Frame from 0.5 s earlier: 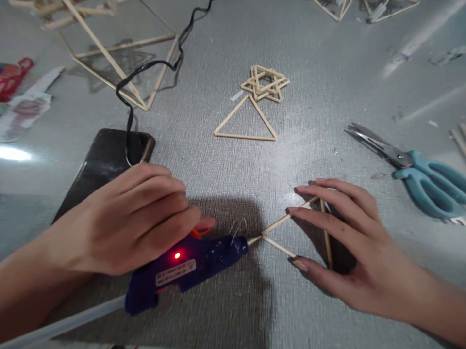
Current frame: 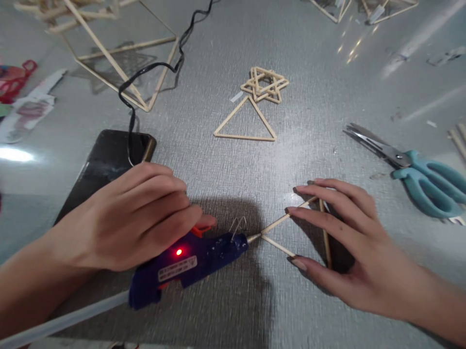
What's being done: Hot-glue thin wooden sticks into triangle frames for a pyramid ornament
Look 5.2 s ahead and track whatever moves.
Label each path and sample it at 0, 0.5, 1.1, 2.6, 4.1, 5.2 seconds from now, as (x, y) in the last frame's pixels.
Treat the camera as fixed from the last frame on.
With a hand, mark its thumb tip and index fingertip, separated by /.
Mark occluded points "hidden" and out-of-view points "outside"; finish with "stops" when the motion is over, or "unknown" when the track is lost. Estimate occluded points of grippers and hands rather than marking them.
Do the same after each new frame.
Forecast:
left hand: (201, 224)/(199, 221) (197, 219)/(199, 222) (202, 227)/(200, 222) (195, 227)/(203, 221) (194, 217)/(202, 220) (187, 210)/(201, 216)

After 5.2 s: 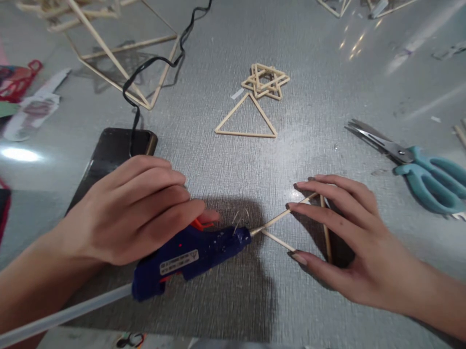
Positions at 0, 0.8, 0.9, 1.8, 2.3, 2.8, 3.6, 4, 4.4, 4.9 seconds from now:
left hand: (188, 206)/(202, 211) (198, 218)/(201, 213) (195, 217)/(201, 213) (203, 221)/(202, 214) (205, 223)/(203, 214) (204, 218)/(205, 216) (189, 216)/(202, 216) (192, 206)/(197, 215) (190, 215)/(198, 216) (190, 213)/(197, 212)

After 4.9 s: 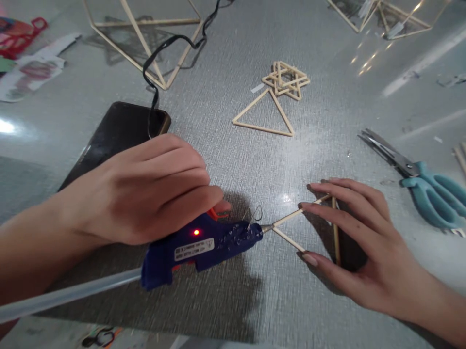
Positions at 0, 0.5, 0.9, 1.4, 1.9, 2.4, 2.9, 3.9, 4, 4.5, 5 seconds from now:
left hand: (208, 200)/(207, 202) (209, 198)/(202, 203) (205, 201)/(199, 203) (207, 199)/(199, 203) (201, 193)/(198, 206) (205, 195)/(196, 206) (207, 196)/(201, 206) (215, 195)/(197, 206) (213, 197)/(199, 204) (210, 196)/(195, 205) (203, 200)/(196, 203)

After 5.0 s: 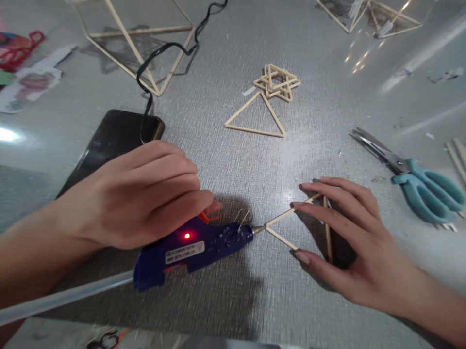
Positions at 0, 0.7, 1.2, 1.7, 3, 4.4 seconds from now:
blue hot glue gun: (193, 241) (188, 237) (157, 215) (191, 235) (194, 234) (174, 214)
left hand: (193, 202)/(191, 205) (180, 185)/(194, 199) (179, 187)/(194, 177) (193, 190)/(201, 200) (199, 197)/(205, 207) (187, 194)/(203, 192)
right hand: (299, 247)/(296, 209) (300, 246)/(296, 209) (299, 247)/(296, 209) (299, 247)/(295, 209) (299, 248)/(295, 210) (398, 195)/(369, 192)

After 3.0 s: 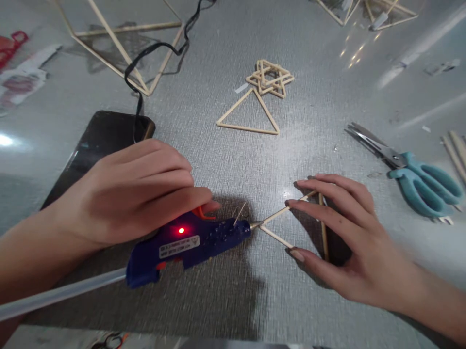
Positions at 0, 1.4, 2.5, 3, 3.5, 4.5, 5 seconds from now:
blue hot glue gun: (187, 236) (164, 216) (165, 191) (164, 190) (166, 192) (167, 193) (171, 194)
left hand: (191, 198)/(199, 208) (176, 196)/(195, 193) (175, 171)/(197, 178) (175, 173)/(196, 179) (176, 169)/(194, 177) (185, 175)/(195, 179) (184, 174)/(197, 177)
right hand: (295, 246)/(290, 208) (393, 190)/(363, 188) (351, 206)/(323, 194) (334, 214)/(313, 206) (322, 234)/(324, 186) (321, 259)/(318, 202) (318, 257)/(315, 203)

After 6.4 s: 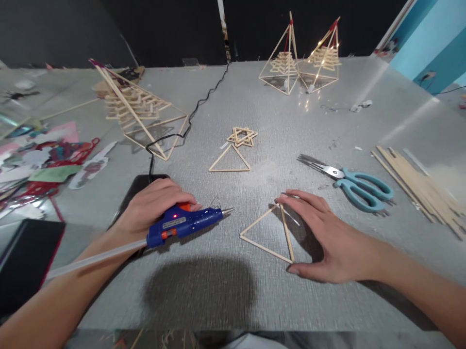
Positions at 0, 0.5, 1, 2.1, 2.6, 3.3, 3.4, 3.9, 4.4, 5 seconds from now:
blue hot glue gun: (180, 218) (181, 218) (181, 218) (214, 212) (215, 222) (210, 229) stops
wooden stick triangle frame: (272, 234) (274, 235) (281, 236) (334, 197) (321, 198) (306, 250) (307, 265) (310, 268) (310, 270) (319, 290)
left hand: (189, 205)/(194, 206) (189, 206)/(195, 207) (187, 206)/(195, 207) (197, 210)/(215, 199) (227, 213)/(235, 195) (283, 273)/(296, 289) (287, 275)/(301, 291) (302, 286)/(314, 295) (302, 287)/(312, 294) (309, 293)/(321, 303)
right hand: (289, 269)/(279, 198) (293, 265)/(292, 193) (300, 272)/(313, 191) (395, 195)/(320, 178) (365, 193)/(312, 183) (340, 237)/(338, 218) (350, 258)/(342, 238) (336, 298)/(330, 295) (332, 295)/(330, 293) (337, 290)/(323, 287)

